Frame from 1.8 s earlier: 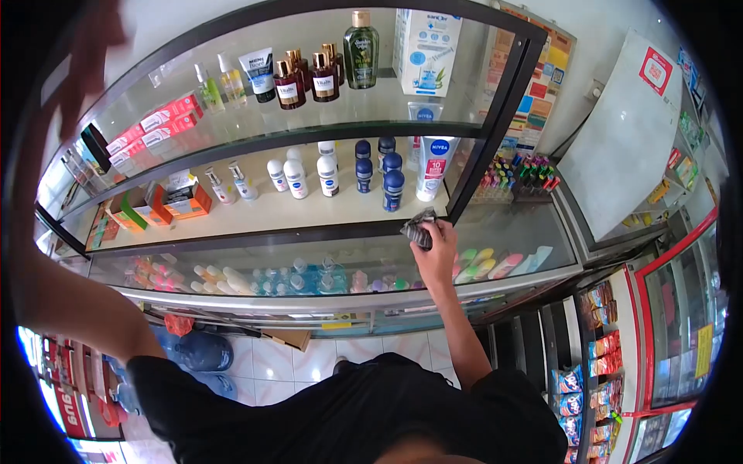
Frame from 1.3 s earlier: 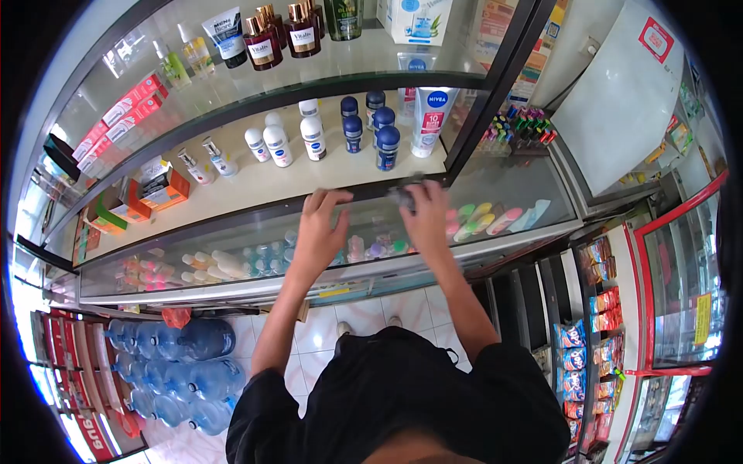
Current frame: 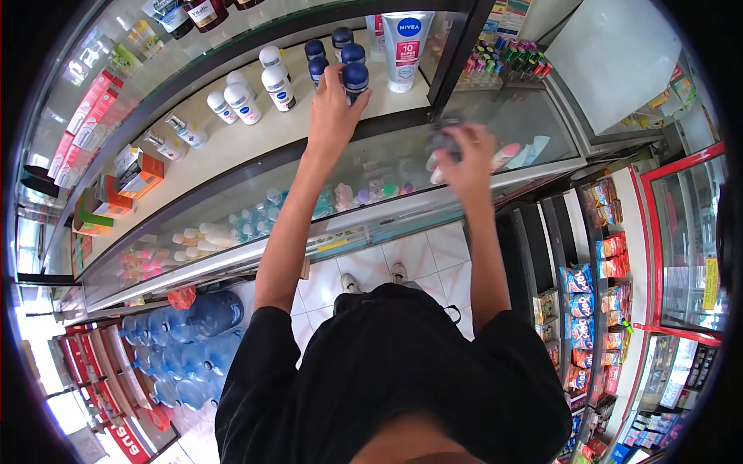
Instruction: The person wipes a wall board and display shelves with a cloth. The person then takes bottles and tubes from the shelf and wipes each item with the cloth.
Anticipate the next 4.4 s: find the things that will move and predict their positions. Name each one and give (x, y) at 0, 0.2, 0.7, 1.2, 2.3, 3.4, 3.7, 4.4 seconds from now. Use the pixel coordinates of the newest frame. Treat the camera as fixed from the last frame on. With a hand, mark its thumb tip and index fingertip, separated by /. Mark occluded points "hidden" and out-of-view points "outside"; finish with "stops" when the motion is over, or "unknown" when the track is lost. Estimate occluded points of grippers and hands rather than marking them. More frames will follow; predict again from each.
gray patterned cloth: (446, 138) (430, 134) (386, 146) (344, 162) (351, 145) (360, 160) (373, 161) (394, 173)
dark blue roll-on deodorant: (355, 84) (338, 83) (279, 103) (259, 126) (329, 158) (352, 182) (350, 167) (356, 206)
left hand: (368, 92)/(341, 66) (356, 92)/(324, 65) (294, 116)/(263, 81) (264, 130)/(253, 110) (349, 170)/(320, 132) (367, 187)/(347, 172) (348, 162)/(352, 162) (380, 204)/(374, 187)
right hand: (436, 154)/(437, 135) (424, 153)/(424, 138) (376, 163)/(375, 156) (342, 179)/(336, 172) (350, 155)/(346, 140) (359, 163)/(354, 156) (379, 147)/(371, 142) (379, 191)/(368, 188)

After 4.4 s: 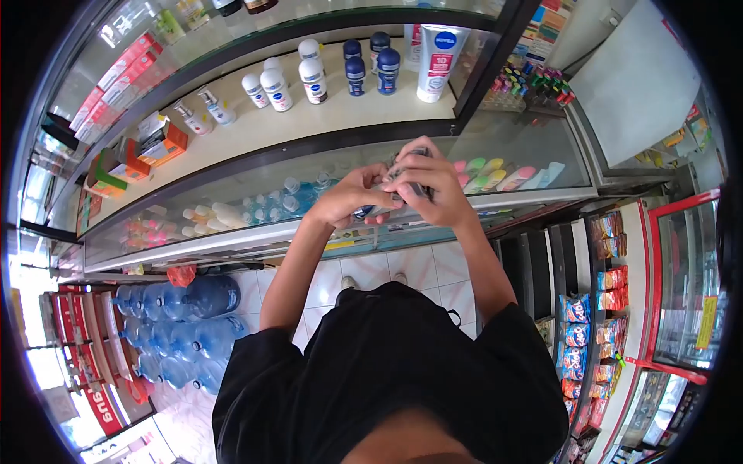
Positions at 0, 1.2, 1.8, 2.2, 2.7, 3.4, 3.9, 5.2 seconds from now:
gray patterned cloth: (416, 174) (341, 170) (320, 152) (303, 175) (302, 185) (349, 190) (392, 158) (375, 170)
dark blue roll-on deodorant: (374, 202) (344, 185) (331, 181) (311, 187) (316, 182) (324, 177) (285, 169) (272, 172)
left hand: (398, 202)/(393, 186) (354, 196)/(339, 177) (337, 191)/(328, 178) (325, 195)/(313, 158) (324, 202)/(321, 181) (332, 190)/(313, 160) (289, 168)/(272, 144) (291, 168)/(265, 148)
right hand: (399, 188)/(389, 185) (346, 168)/(345, 164) (330, 143)/(328, 137) (325, 191)/(303, 177) (321, 175)/(309, 165) (340, 150)/(331, 160) (395, 160)/(394, 143) (378, 81)/(394, 49)

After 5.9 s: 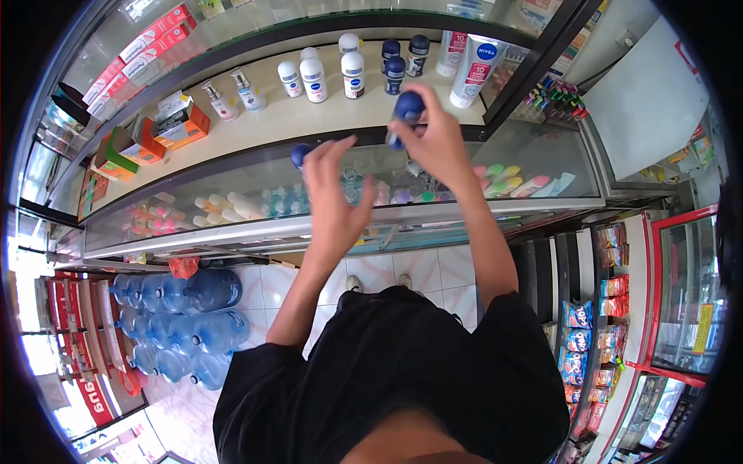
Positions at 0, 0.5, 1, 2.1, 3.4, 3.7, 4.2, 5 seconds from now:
gray patterned cloth: (418, 169) (425, 159) (395, 171) (415, 143) (419, 137) (411, 146) (414, 154) (425, 151)
dark blue roll-on deodorant: (404, 118) (378, 152) (383, 143) (404, 164) (399, 137) (392, 132) (367, 130) (385, 140)
left hand: (356, 177)/(340, 138) (391, 155)/(377, 126) (372, 137)/(386, 135) (415, 171)/(400, 150) (399, 144)/(395, 140) (385, 131)/(405, 132) (365, 127)/(380, 122) (406, 154)/(390, 133)
right hand: (396, 122)/(409, 87) (427, 164)/(429, 145) (401, 176)/(398, 158) (422, 142)/(412, 146) (417, 149)/(417, 140) (410, 158)/(414, 143) (412, 162)/(414, 155) (427, 161)/(432, 137)

